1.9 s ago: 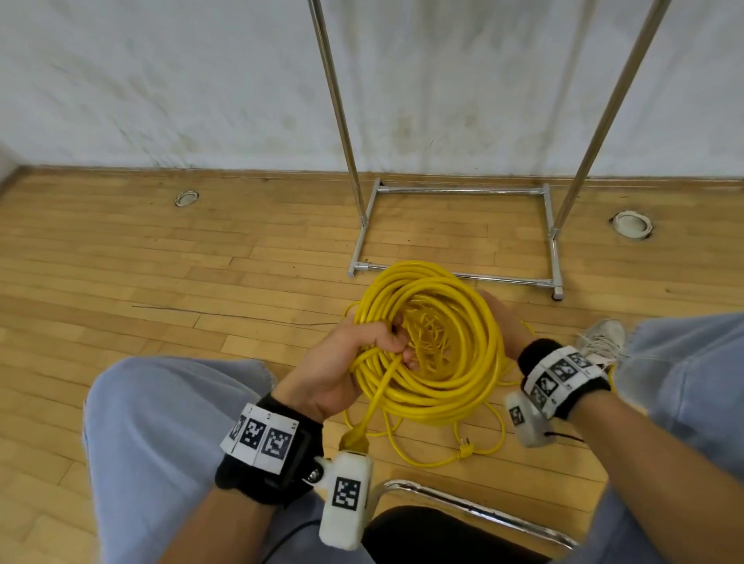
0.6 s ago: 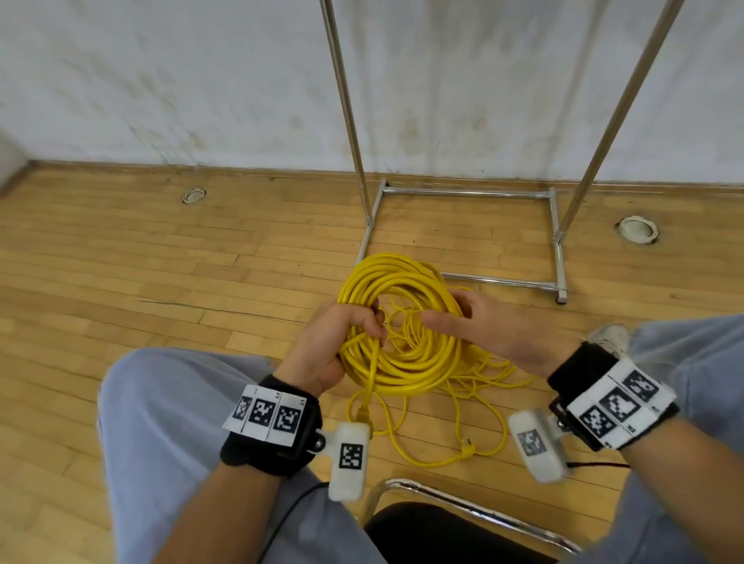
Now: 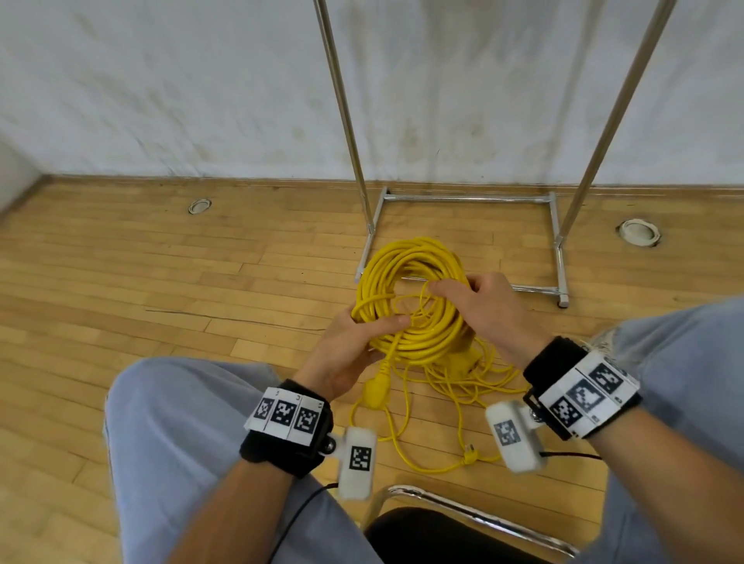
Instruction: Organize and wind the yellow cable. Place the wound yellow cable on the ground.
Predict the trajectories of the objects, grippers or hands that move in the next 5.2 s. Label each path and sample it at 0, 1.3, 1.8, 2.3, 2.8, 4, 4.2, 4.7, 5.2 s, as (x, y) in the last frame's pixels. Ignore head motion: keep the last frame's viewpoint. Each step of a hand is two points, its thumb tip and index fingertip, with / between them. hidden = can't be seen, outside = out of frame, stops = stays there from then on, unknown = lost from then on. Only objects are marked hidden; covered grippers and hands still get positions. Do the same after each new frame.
coiled yellow extension cable: (413, 301) (248, 217) (266, 327) (274, 339) (276, 339) (299, 340) stops
loose tangled yellow cable: (460, 378) (460, 378) (460, 378) (460, 378) (460, 378) (440, 340) (440, 334) (472, 325) (477, 331)
left hand: (414, 321)/(400, 315) (264, 226)/(265, 238) (276, 345)/(271, 345) (282, 353)/(272, 360) (283, 352)/(267, 352) (347, 350)/(356, 336) (358, 312)/(367, 297) (471, 184)/(468, 187) (430, 187)/(428, 198)
right hand: (426, 279)/(444, 310) (283, 221)/(299, 240) (287, 327)/(308, 334) (289, 339)/(302, 342) (315, 358)/(319, 346) (454, 427)/(447, 420) (449, 375)/(444, 370) (477, 119)/(473, 129) (462, 263)/(445, 250)

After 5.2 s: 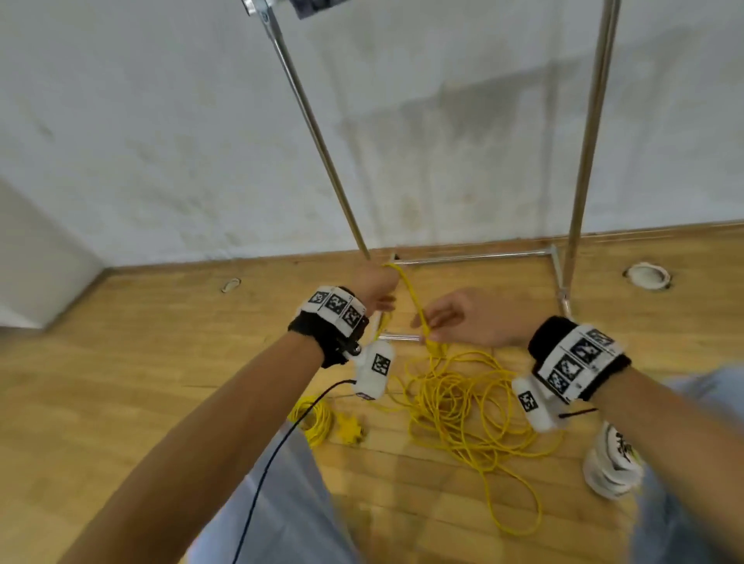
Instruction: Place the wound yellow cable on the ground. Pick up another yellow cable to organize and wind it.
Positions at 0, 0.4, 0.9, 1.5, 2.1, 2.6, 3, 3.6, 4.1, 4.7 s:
loose tangled yellow cable: (456, 401) (424, 400) (429, 407) (431, 426) (461, 413) (449, 413) (423, 412) (439, 419) (426, 417) (448, 422)
left hand: (401, 273)/(402, 282) (355, 305)/(368, 305) (388, 362)/(403, 379) (356, 318)/(371, 317) (418, 363)/(441, 389) (381, 344)/(395, 341) (397, 356)/(412, 347) (384, 348)/(409, 359) (373, 328)/(392, 328) (421, 382)/(435, 385)
right hand: (430, 340)/(415, 329) (386, 325)/(370, 329) (391, 312)/(380, 319) (366, 379)/(366, 390) (426, 338)/(415, 339) (391, 418)/(395, 412) (415, 332)/(400, 346) (403, 349)/(393, 349) (387, 376)/(391, 370) (424, 323)/(407, 329)

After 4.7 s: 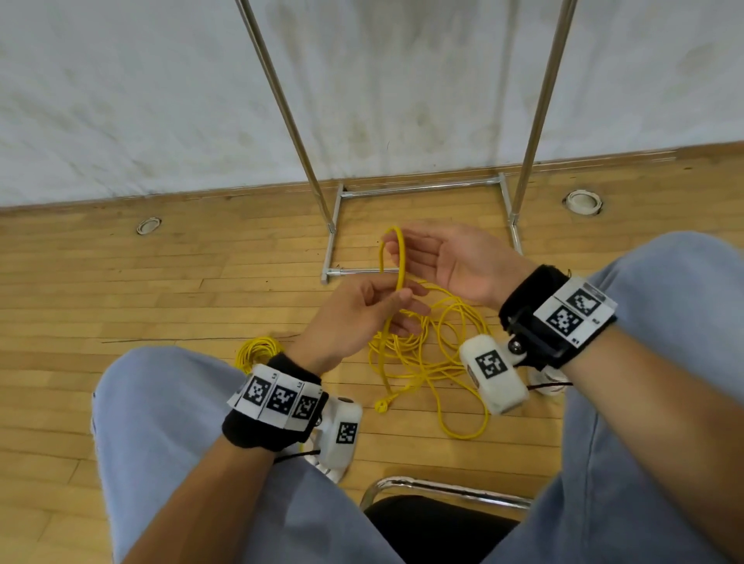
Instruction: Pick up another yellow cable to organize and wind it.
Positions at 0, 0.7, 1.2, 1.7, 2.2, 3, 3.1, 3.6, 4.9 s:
loose tangled yellow cable: (424, 337) (405, 346) (425, 338) (407, 348) (424, 339) (410, 339) (417, 343) (417, 343) (417, 359)
left hand: (406, 291)/(419, 295) (359, 252)/(374, 245) (397, 271)/(417, 287) (352, 245)/(366, 243) (409, 309)/(420, 303) (387, 265)/(390, 238) (405, 297)/(411, 270) (359, 248)/(387, 259) (349, 257)/(365, 267)
right hand: (408, 226)/(387, 235) (379, 295)/(371, 285) (412, 231)/(399, 237) (378, 293)/(373, 296) (411, 228)/(400, 229) (398, 252)/(385, 258) (407, 225)/(393, 242) (381, 276)/(369, 269) (365, 307)/(358, 302)

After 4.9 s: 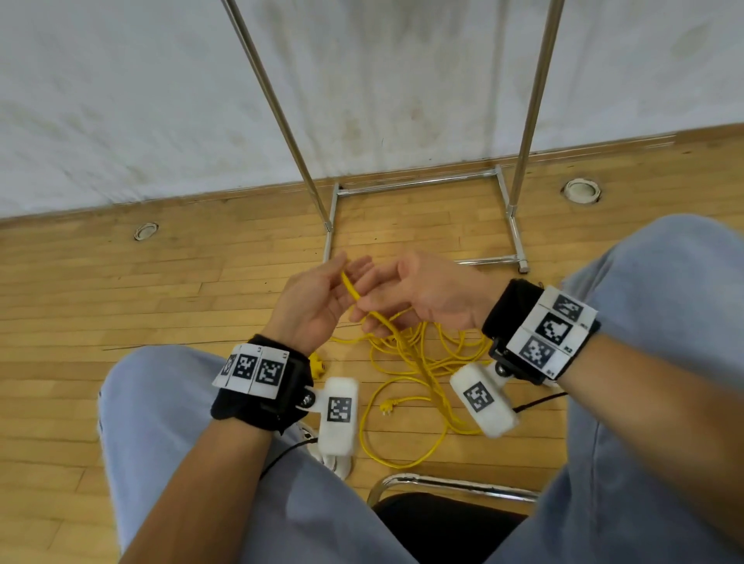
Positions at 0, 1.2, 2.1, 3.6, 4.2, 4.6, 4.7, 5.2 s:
loose tangled yellow cable: (416, 355) (410, 354) (409, 342) stops
left hand: (344, 254)/(361, 263) (352, 265)/(369, 266) (387, 276)/(394, 282) (343, 239)/(375, 264) (388, 280)/(400, 274) (342, 243)/(379, 282) (346, 243)/(376, 273) (353, 250)/(365, 242)
right hand: (361, 304)/(354, 299) (354, 300)/(351, 316) (384, 243)/(375, 246) (361, 272)/(357, 259) (390, 233)/(372, 248) (384, 238)/(374, 253) (365, 263)/(358, 279) (368, 289)/(366, 283)

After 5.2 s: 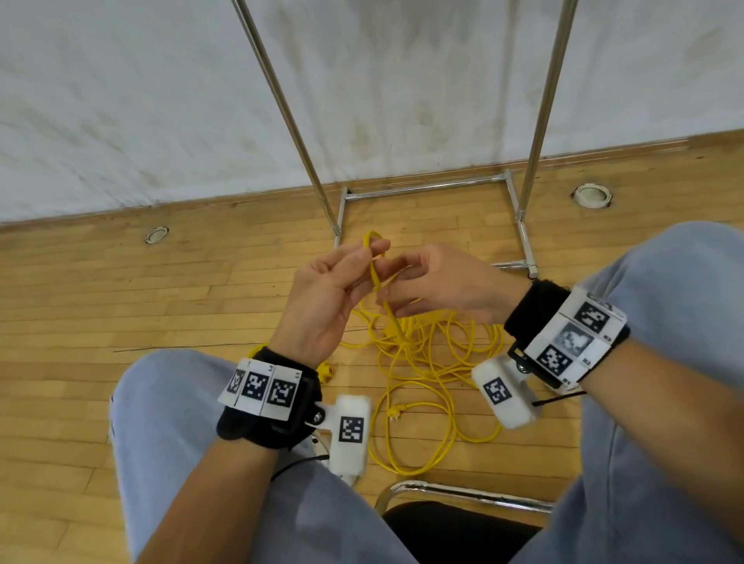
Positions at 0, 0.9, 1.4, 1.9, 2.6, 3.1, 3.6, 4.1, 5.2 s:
loose tangled yellow cable: (416, 349) (411, 355) (419, 350) (415, 356) (421, 351) (414, 367) (422, 352) (414, 368) (419, 360)
left hand: (364, 256)/(377, 248) (355, 249)/(387, 272) (399, 277)/(410, 271) (355, 241)/(381, 257) (405, 288)/(418, 296) (361, 261)/(380, 260) (403, 290)/(412, 277) (361, 259)/(375, 261) (364, 258)/(394, 274)
right hand: (380, 295)/(377, 289) (367, 290)/(365, 286) (403, 237)/(387, 254) (369, 294)/(363, 294) (421, 239)/(411, 247) (364, 320)/(371, 326) (431, 240)/(410, 243) (364, 306)/(363, 322) (390, 248)/(378, 260)

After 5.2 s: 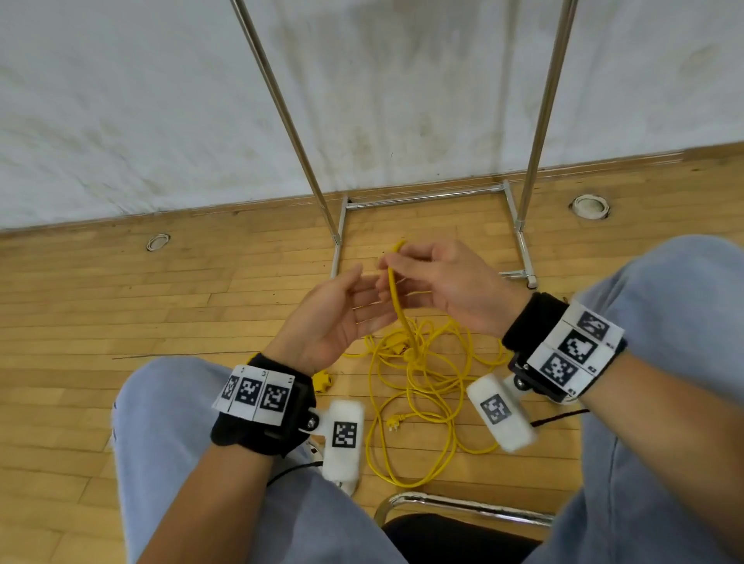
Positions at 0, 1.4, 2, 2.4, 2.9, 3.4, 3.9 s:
left hand: (364, 268)/(394, 284) (361, 272)/(388, 269) (406, 322)/(420, 312) (341, 257)/(368, 265) (400, 317)/(411, 302) (347, 261)/(366, 258) (389, 314)/(401, 295)
right hand: (390, 259)/(378, 271) (366, 316)/(360, 320) (405, 247)/(394, 257) (372, 340)/(356, 333) (412, 237)/(392, 253) (359, 340)/(367, 356) (423, 242)/(398, 257)

